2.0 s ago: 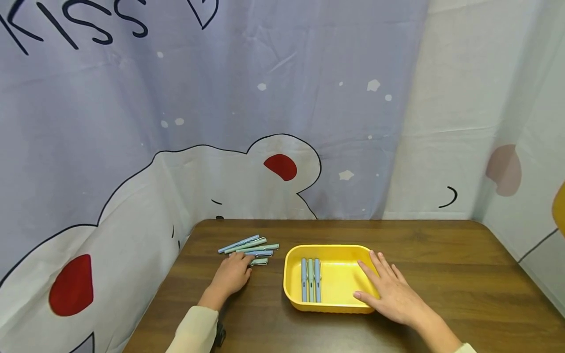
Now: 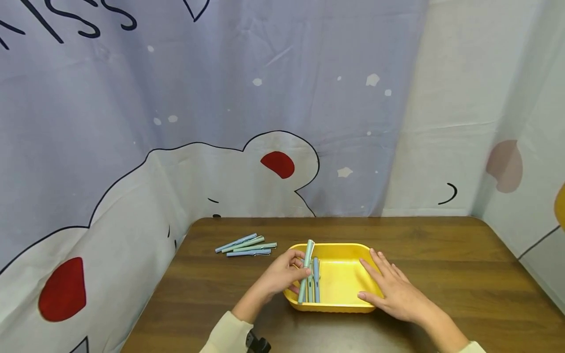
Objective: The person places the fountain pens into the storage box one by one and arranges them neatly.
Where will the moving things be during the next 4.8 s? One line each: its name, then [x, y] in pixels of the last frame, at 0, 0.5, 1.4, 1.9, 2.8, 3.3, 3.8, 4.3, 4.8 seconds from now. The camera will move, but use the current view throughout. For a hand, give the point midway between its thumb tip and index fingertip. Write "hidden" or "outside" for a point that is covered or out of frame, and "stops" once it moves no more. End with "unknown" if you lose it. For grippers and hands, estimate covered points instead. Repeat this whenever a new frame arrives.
light green fountain pen: [305, 272] [320, 269] [345, 276] [354, 279] [358, 281] stops
left hand: [307, 263] [321, 259] [344, 267] [353, 272] [361, 287] [358, 289] [351, 276] [330, 264] [294, 257]

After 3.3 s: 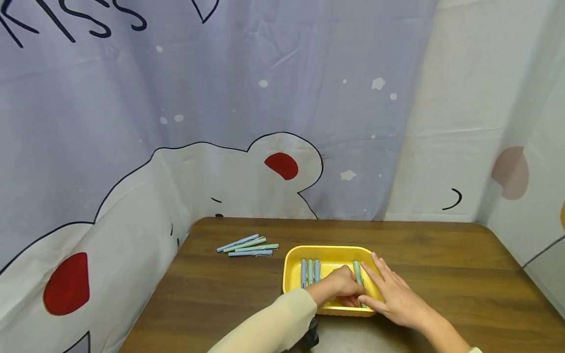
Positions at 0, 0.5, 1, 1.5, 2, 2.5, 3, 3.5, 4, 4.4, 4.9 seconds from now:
light blue fountain pen: [251, 253] [251, 253] [251, 253] [251, 253] [251, 253] [251, 253] [251, 253] [252, 256] [252, 265] [254, 267] [264, 264]
left hand: [359, 292] [352, 279] [331, 266] [295, 258] [266, 248] [259, 252] [257, 255] [254, 255] [252, 262] [251, 268] [266, 256]

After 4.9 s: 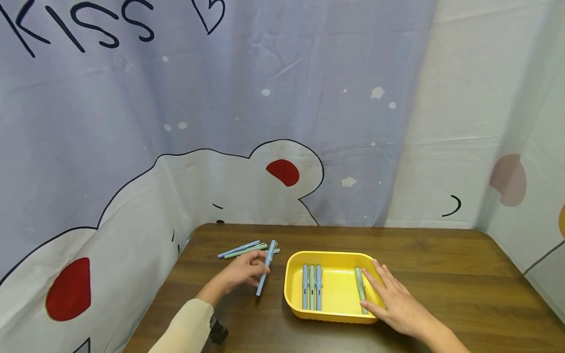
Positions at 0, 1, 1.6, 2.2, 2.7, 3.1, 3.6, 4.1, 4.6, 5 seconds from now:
light blue fountain pen: [266, 269] [297, 269] [315, 270] [330, 276] [337, 281] [343, 282] [347, 286] [352, 288] stops
left hand: [267, 262] [297, 260] [314, 263] [330, 269] [336, 270] [342, 272] [346, 277] stops

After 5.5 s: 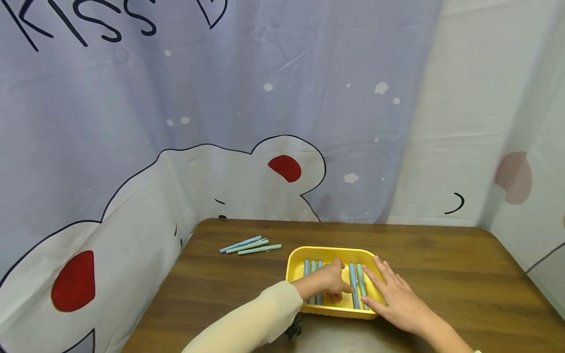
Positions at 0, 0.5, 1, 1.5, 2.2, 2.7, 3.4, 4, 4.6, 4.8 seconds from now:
light green fountain pen: [260, 250] [260, 250] [260, 250] [260, 250] [260, 250] [261, 250] [260, 256] [260, 261] stops
left hand: [345, 277] [331, 270] [303, 256] [271, 242] [270, 246] [270, 250] [262, 255] [260, 259] [267, 253] [265, 251]

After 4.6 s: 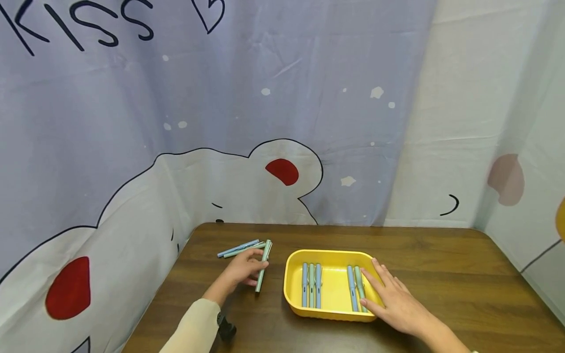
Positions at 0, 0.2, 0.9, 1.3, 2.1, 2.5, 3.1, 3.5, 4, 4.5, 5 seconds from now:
light green fountain pen: [263, 266] [262, 264] [271, 268] [284, 266] [307, 272] [315, 274] [326, 276] [333, 279] [338, 282] [343, 285] [344, 287]
left hand: [265, 256] [263, 255] [272, 256] [284, 254] [308, 260] [315, 261] [326, 267] [332, 270] [338, 274] [342, 278] [343, 282]

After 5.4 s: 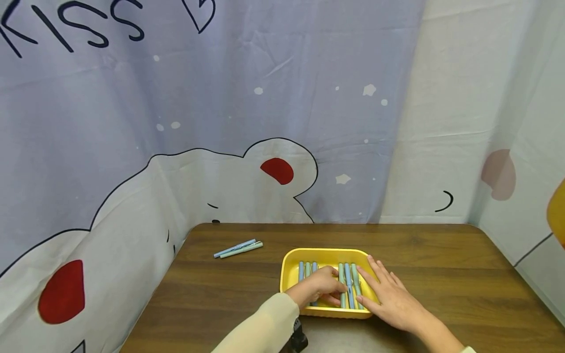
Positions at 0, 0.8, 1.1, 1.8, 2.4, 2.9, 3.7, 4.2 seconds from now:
left hand: [341, 281] [335, 280] [330, 275] [322, 264] [302, 257] [275, 253] [253, 249] [249, 249]

